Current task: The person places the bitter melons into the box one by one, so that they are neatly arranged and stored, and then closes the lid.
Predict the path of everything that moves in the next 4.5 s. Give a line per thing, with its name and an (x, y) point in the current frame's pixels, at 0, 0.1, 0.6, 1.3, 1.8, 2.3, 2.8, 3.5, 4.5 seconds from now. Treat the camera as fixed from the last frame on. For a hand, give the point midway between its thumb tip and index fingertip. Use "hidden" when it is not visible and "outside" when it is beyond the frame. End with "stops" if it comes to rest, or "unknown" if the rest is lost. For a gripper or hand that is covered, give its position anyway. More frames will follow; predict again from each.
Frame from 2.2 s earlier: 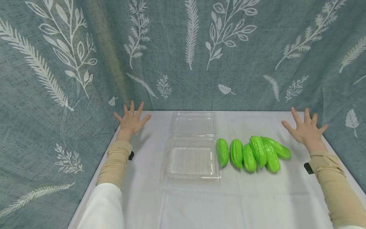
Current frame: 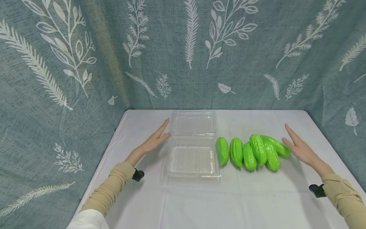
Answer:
green bitter melon: (277, 146) (277, 146) (277, 146) (277, 146) (276, 145) (278, 144) (280, 144) (282, 139) (271, 130)
left hand: (163, 125) (164, 127) (168, 134) (169, 139) stops
right hand: (274, 130) (274, 131) (269, 139) (266, 144) (267, 144) (269, 143) (272, 142) (274, 138) (264, 129)

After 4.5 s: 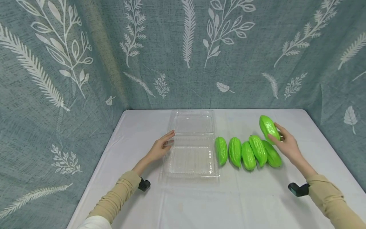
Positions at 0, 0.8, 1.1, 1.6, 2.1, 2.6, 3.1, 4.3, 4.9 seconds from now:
green bitter melon: (269, 129) (250, 129) (241, 130) (226, 132) (210, 140) (198, 149) (190, 152) (174, 158) (173, 158)
right hand: (263, 128) (243, 127) (235, 128) (220, 130) (204, 137) (191, 144) (183, 148) (171, 155) (169, 155)

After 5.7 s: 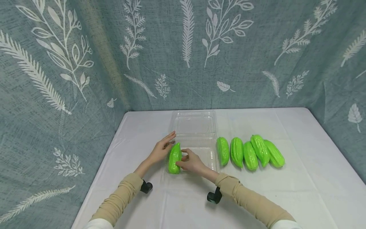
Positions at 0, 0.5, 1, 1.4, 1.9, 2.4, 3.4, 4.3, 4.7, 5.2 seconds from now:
right hand: (172, 155) (175, 152) (178, 148) (184, 148) (189, 145) (199, 142) (213, 138) (234, 133) (243, 132) (255, 132)

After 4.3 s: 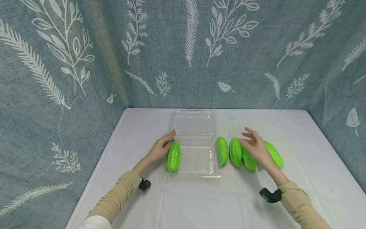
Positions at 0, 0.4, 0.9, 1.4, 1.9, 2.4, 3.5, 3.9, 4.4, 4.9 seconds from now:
green bitter melon: (274, 155) (274, 155) (274, 155) (274, 155) (274, 155) hidden (274, 155) (276, 152) (279, 146) (276, 144)
right hand: (234, 133) (244, 132) (255, 132) (262, 136) (258, 145) unknown

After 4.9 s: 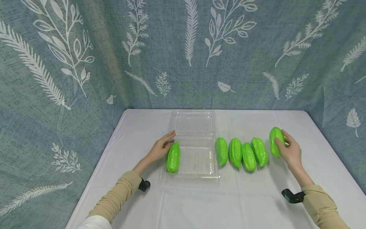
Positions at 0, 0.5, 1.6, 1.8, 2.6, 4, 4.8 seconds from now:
green bitter melon: (277, 142) (271, 140) (251, 138) (248, 137) (231, 139) (210, 140) (201, 146)
right hand: (270, 133) (264, 131) (245, 129) (241, 128) (224, 130) (202, 132) (192, 138)

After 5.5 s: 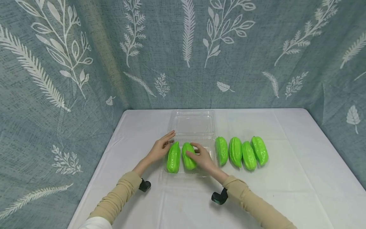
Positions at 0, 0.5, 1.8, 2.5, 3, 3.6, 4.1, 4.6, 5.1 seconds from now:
right hand: (181, 146) (180, 149) (179, 154) (181, 152) (183, 149) (184, 147) (188, 145) (195, 142) (203, 139)

